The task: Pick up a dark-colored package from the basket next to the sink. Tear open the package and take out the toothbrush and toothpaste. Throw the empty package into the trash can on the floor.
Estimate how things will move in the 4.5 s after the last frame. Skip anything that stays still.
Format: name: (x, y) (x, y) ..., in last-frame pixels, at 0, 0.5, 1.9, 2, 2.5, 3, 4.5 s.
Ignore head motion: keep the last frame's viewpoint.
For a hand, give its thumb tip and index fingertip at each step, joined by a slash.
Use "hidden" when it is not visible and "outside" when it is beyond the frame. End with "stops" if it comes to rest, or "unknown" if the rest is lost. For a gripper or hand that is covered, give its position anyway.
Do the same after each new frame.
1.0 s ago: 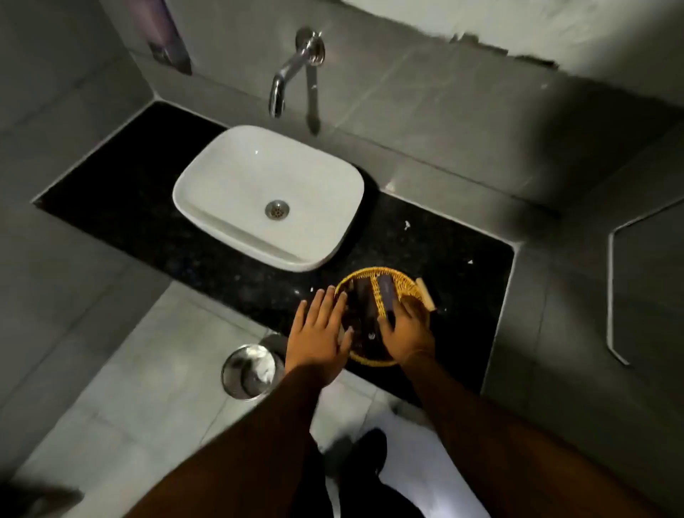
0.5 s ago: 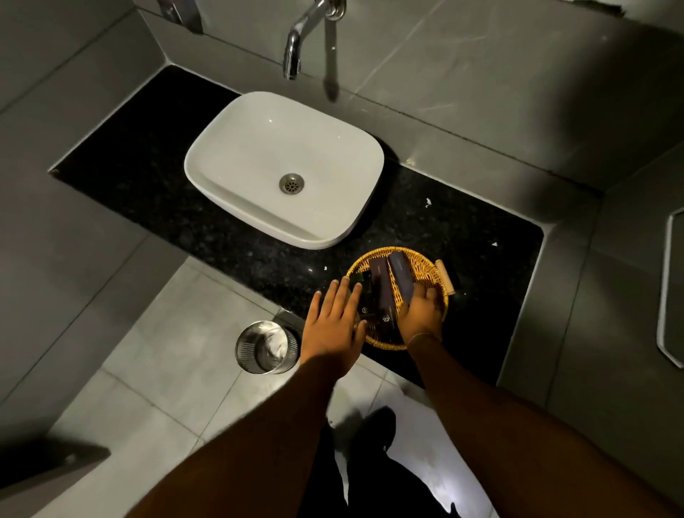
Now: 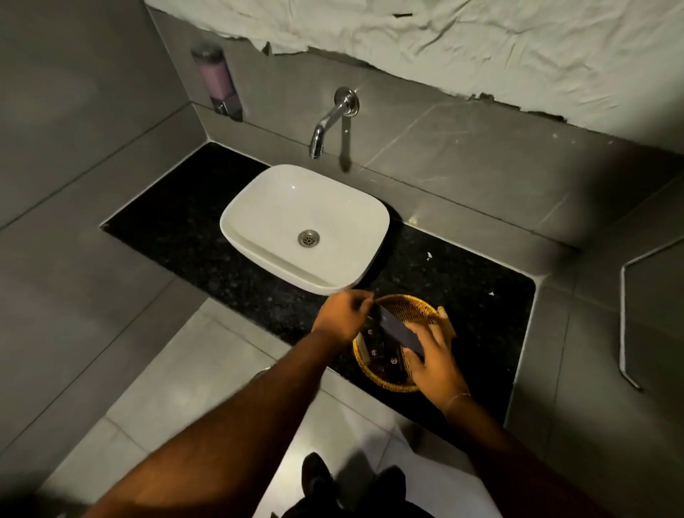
long dark cardboard package: (399, 330) (387, 331) (384, 324) (383, 326) (395, 320) (388, 337) (341, 358)
left hand: (368, 299)/(372, 294) (362, 317)/(368, 310) (353, 348)/(364, 330) (353, 344)/(365, 329) (387, 322)/(387, 305) (346, 372)/(366, 343) (357, 303)/(367, 337)
right hand: (408, 355)/(406, 328) (373, 340)/(379, 322) (418, 304)/(405, 315) (418, 307)/(411, 319) (415, 320)/(402, 323) (423, 309)/(418, 309) (369, 309)/(366, 307)

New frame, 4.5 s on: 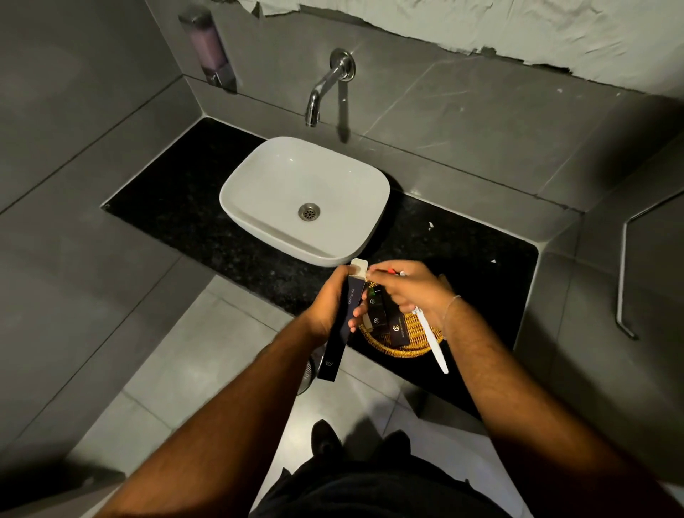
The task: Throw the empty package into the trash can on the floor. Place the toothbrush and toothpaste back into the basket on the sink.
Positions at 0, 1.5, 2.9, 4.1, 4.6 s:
long dark cardboard package: (342, 323) (240, 354) hidden hidden hidden
white toothbrush: (425, 327) (350, 323) (418, 314) (404, 304) (412, 313)
small toothpaste tube: (392, 272) hidden hidden (427, 317) (421, 308)
left hand: (357, 269)/(367, 302) (251, 355)/(247, 355) (410, 341)/(404, 332) (406, 309)/(401, 305) (410, 312)/(407, 309)
right hand: (369, 274)/(365, 272) (338, 278)/(337, 288) (432, 269)/(414, 278) (428, 317)/(427, 316) (425, 310)/(428, 311)

